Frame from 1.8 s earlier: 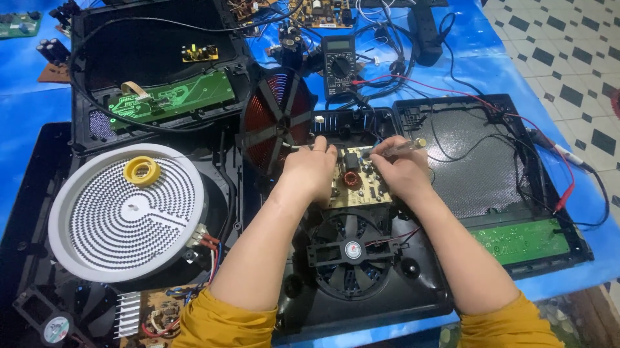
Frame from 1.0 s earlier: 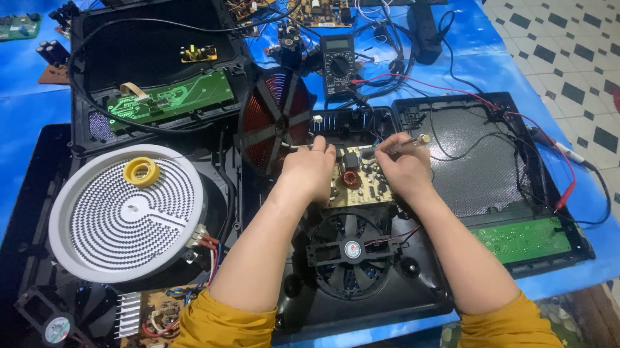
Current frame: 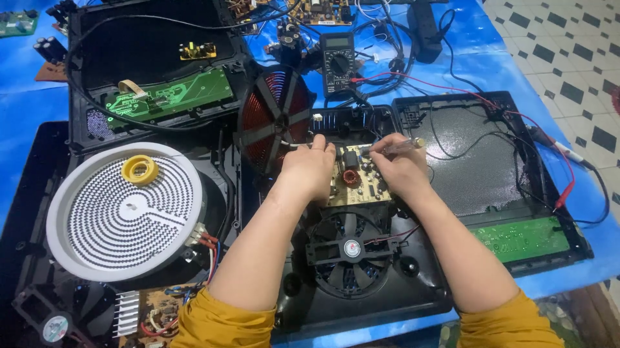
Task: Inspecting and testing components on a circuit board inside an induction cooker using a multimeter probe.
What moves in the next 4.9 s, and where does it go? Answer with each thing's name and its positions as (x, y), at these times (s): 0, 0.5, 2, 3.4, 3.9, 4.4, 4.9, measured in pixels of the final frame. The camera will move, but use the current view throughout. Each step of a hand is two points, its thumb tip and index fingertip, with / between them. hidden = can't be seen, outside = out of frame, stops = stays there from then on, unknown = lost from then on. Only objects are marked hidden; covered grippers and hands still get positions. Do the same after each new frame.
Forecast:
clear pen-shaped tester with gold cap: (401, 147) (402, 146) (406, 130) (373, 112) (382, 111) (382, 111) (365, 120)
right hand: (371, 152)/(372, 148) (376, 154)/(378, 149) (367, 139)/(370, 139) (360, 133)/(357, 133) (371, 131)/(369, 131) (371, 135)/(367, 133) (355, 141)/(355, 140)

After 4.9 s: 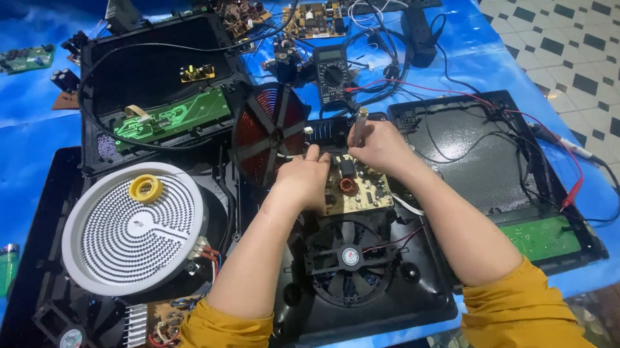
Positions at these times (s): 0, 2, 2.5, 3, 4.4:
clear pen-shaped tester with gold cap: (359, 128) hidden hidden hidden (381, 165)
right hand: (351, 148)/(351, 147) (376, 231)/(373, 242) (379, 217)/(377, 228) outside (359, 169)/(359, 164)

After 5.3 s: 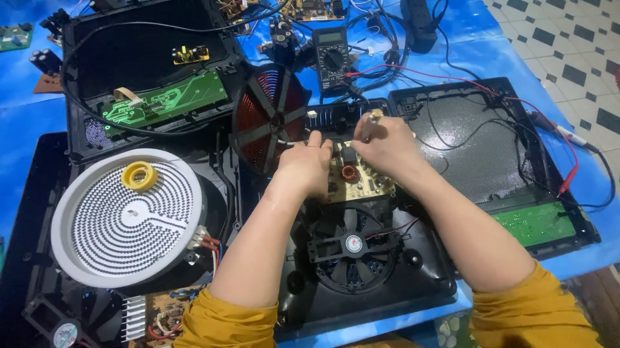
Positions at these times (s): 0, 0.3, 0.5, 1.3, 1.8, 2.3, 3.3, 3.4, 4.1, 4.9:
clear pen-shaped tester with gold cap: (370, 127) (362, 133) (361, 134) (358, 118) (392, 116) (391, 131) (418, 121) (419, 121) (421, 145) (417, 151)
right hand: (355, 142)/(358, 142) (355, 144)/(357, 146) (356, 147)/(357, 150) (353, 141)/(356, 139) (369, 139)/(369, 135) (368, 148)/(367, 142) (389, 129)/(392, 130) (389, 129)/(392, 131) (389, 146)/(393, 143) (389, 149)/(390, 150)

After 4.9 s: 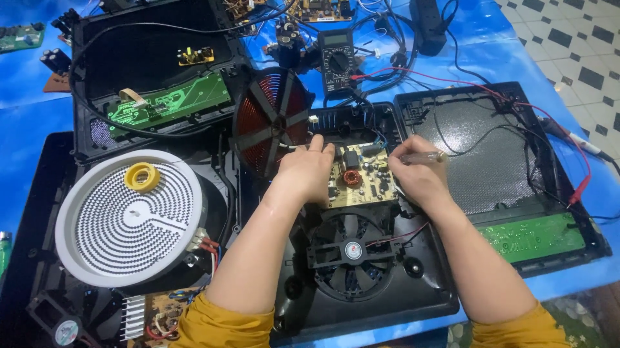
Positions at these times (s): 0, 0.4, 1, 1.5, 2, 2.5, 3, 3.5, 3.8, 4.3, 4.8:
clear pen-shaped tester with gold cap: (421, 158) (420, 159) (419, 162) (426, 161) (433, 160) (419, 166) (418, 163) (412, 133) (410, 127) (412, 130) (413, 131)
right hand: (392, 155)/(394, 156) (390, 157)/(392, 158) (398, 157)/(396, 159) (401, 156)/(400, 157) (405, 158)/(405, 157) (397, 161)/(397, 164) (399, 161)/(399, 165) (387, 159)/(388, 139) (385, 156)/(388, 128) (390, 152)/(391, 134) (392, 151)/(394, 139)

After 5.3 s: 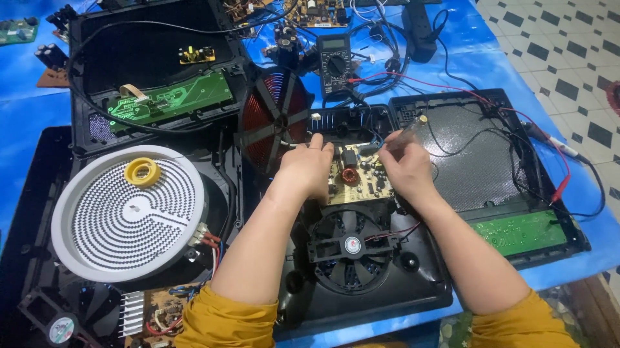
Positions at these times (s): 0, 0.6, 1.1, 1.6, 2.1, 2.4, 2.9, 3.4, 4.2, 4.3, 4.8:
clear pen-shaped tester with gold cap: (407, 134) (408, 134) (406, 133) (408, 135) (407, 138) (404, 140) (403, 141) (403, 146) (400, 154) stops
right hand: (384, 151)/(387, 144) (387, 150)/(389, 144) (383, 152)/(386, 145) (382, 153)/(386, 148) (381, 156)/(386, 152) (377, 154)/(387, 148) (377, 154)/(384, 150) (376, 155)/(385, 151) (371, 158)/(382, 157) stops

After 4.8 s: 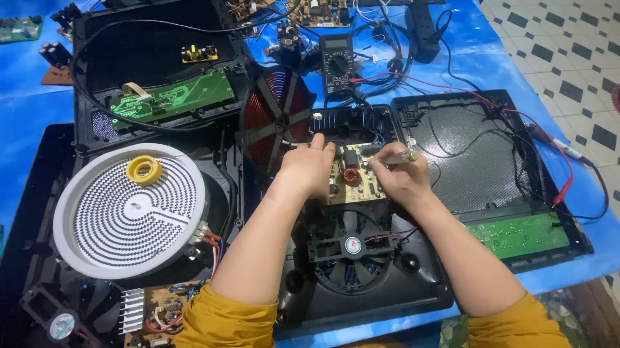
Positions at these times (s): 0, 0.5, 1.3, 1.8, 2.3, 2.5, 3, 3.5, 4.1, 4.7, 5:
clear pen-shaped tester with gold cap: (399, 158) (400, 160) (381, 178) (419, 158) (417, 159) (414, 157) (415, 158) (415, 159) (405, 164) (408, 171) (393, 180)
right hand: (373, 160)/(381, 157) (378, 157)/(385, 159) (372, 169)/(373, 173) (381, 166)/(388, 163) (381, 168)/(390, 161) (381, 166)/(385, 161) (379, 167)/(384, 162) (381, 166)/(386, 163) (380, 168)/(385, 167) (382, 167)/(385, 170) (375, 172)/(376, 176)

